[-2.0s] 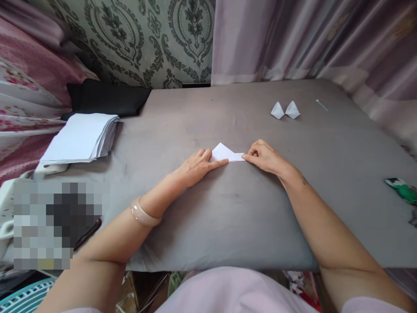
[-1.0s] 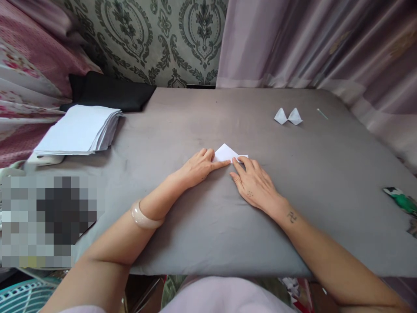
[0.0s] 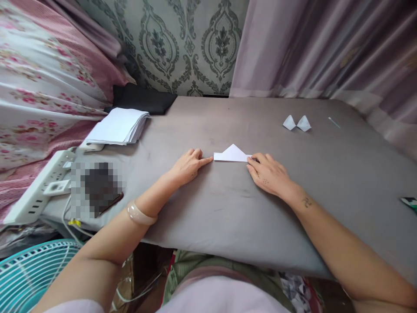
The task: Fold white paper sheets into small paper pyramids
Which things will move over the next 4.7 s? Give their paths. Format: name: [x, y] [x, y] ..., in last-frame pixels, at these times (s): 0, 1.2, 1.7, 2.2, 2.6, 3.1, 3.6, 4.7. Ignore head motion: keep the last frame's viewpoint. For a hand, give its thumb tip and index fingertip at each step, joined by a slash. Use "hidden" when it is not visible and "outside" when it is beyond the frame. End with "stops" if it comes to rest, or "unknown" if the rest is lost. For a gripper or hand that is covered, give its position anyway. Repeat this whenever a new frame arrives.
folded white paper: [233, 155] [241, 146] [221, 135] [213, 142] [215, 142] [216, 143] [221, 144] [224, 146]
left hand: [196, 163]/[212, 159] [236, 137]/[237, 141] [211, 123]/[215, 124] [206, 122]/[210, 127] [212, 126]/[213, 125] [215, 129]/[215, 121] [220, 132]/[222, 124] [226, 133]/[229, 123]
right hand: [251, 166]/[246, 161] [249, 134]/[245, 130] [220, 128]/[222, 125] [218, 137]/[213, 129] [218, 138]/[214, 125] [220, 135]/[214, 125] [225, 131]/[222, 126] [229, 126]/[224, 127]

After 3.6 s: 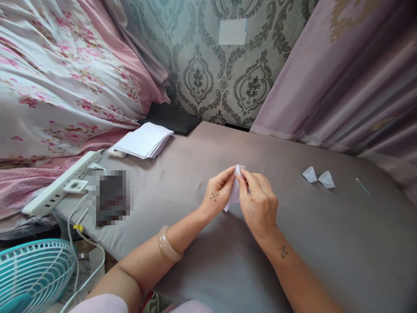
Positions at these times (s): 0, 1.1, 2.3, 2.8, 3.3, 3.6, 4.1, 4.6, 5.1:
folded white paper: [235, 189] [238, 194] [236, 197] [231, 195] [234, 195] [235, 196] [235, 195] [232, 194] [228, 197]
left hand: [236, 177]/[239, 167] [242, 181]/[248, 171] [240, 175]/[242, 173] [236, 171]/[238, 172] [235, 171]/[238, 172] [236, 172]/[238, 172] [237, 173]/[236, 174] [234, 173]/[232, 175] [232, 173]/[230, 175]
right hand: [242, 179]/[240, 172] [247, 175]/[242, 174] [241, 180]/[235, 176] [235, 180]/[235, 195] [233, 183]/[230, 181] [232, 182]/[234, 187] [234, 178]/[236, 172] [234, 180]/[232, 170] [235, 181]/[228, 169]

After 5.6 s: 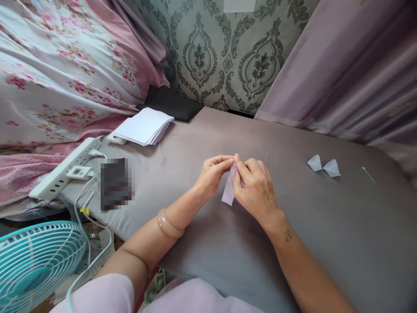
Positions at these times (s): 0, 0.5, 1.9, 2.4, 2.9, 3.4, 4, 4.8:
folded white paper: [231, 183] [239, 184] [236, 190] [243, 188] [254, 172] [259, 165] [261, 168] [242, 176]
left hand: [237, 161]/[237, 160] [241, 161]/[238, 162] [238, 167]/[234, 168] [232, 166]/[240, 161] [243, 174]/[243, 173] [251, 181]/[249, 179] [251, 180]/[247, 179] [239, 160]/[239, 159]
right hand: [240, 172]/[233, 155] [247, 165]/[235, 158] [235, 171]/[234, 173] [241, 172]/[241, 173] unknown

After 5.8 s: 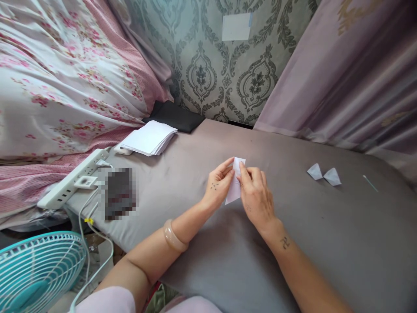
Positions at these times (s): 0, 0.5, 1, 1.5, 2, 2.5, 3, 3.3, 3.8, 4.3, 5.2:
folded white paper: [235, 183] [236, 184] [243, 186] [243, 186] [246, 188] [241, 191] [237, 187] [238, 188] [236, 192] stops
left hand: [238, 171]/[236, 158] [239, 173]/[239, 160] [242, 176]/[245, 163] [242, 177]/[246, 164] [244, 178]/[248, 166] [244, 171]/[244, 172] [237, 165]/[238, 167] [238, 165]/[238, 166] [238, 167]/[239, 168] [238, 168]/[238, 170] [240, 170]/[237, 172]
right hand: [242, 178]/[239, 163] [243, 176]/[240, 165] [251, 174]/[246, 166] [251, 173]/[244, 166] [249, 170]/[245, 170] [245, 174]/[238, 175] [239, 175]/[238, 183] [240, 176]/[241, 171] [235, 180]/[233, 181] [236, 178]/[236, 175] [238, 176]/[236, 166]

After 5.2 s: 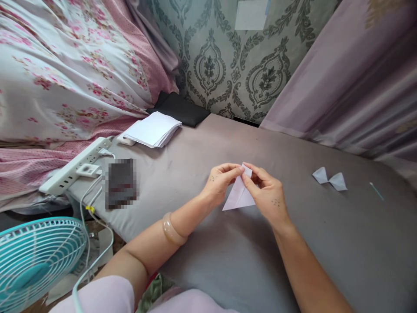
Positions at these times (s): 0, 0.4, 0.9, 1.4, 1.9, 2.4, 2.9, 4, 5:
folded white paper: [240, 191] [238, 192] [238, 194] [236, 196] [241, 193] [239, 195] [245, 200] [256, 203] [270, 198]
left hand: [246, 169]/[243, 171] [245, 168]/[243, 170] [244, 169]/[245, 171] [247, 168]/[247, 169] [247, 170]/[244, 171] [247, 172]/[243, 174] [253, 179]/[247, 179] [259, 182]/[258, 182] [270, 195]/[271, 191]
right hand: [244, 175]/[242, 164] [245, 176]/[241, 164] [246, 178]/[240, 163] [247, 183]/[240, 164] [247, 171]/[242, 173] [242, 175]/[242, 175] [244, 180]/[247, 181] [259, 188]/[260, 185] [278, 184]/[275, 183]

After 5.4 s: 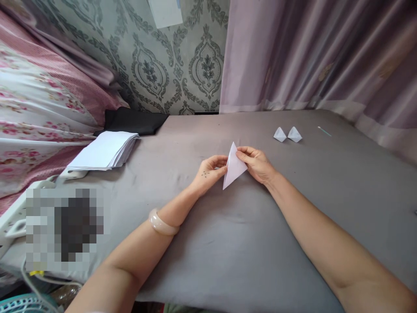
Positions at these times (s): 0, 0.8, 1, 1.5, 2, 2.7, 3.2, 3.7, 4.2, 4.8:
folded white paper: [234, 166] [223, 163] [225, 166] [222, 170] stops
left hand: [232, 168]/[232, 162] [220, 164]/[221, 160] [218, 166]/[220, 161] [221, 172]/[217, 164] [220, 173]/[219, 162] [214, 168]/[220, 164] [214, 170]/[218, 169] [211, 170]/[213, 171] [212, 174]/[213, 176] [211, 172]/[209, 175]
right hand: [235, 153]/[236, 152] [228, 164]/[226, 151] [232, 167]/[226, 157] [226, 172]/[228, 161] [227, 172]/[223, 158] [230, 168]/[222, 163] [231, 169]/[220, 160] [232, 170]/[221, 162] [236, 170]/[225, 163] [239, 173]/[229, 171]

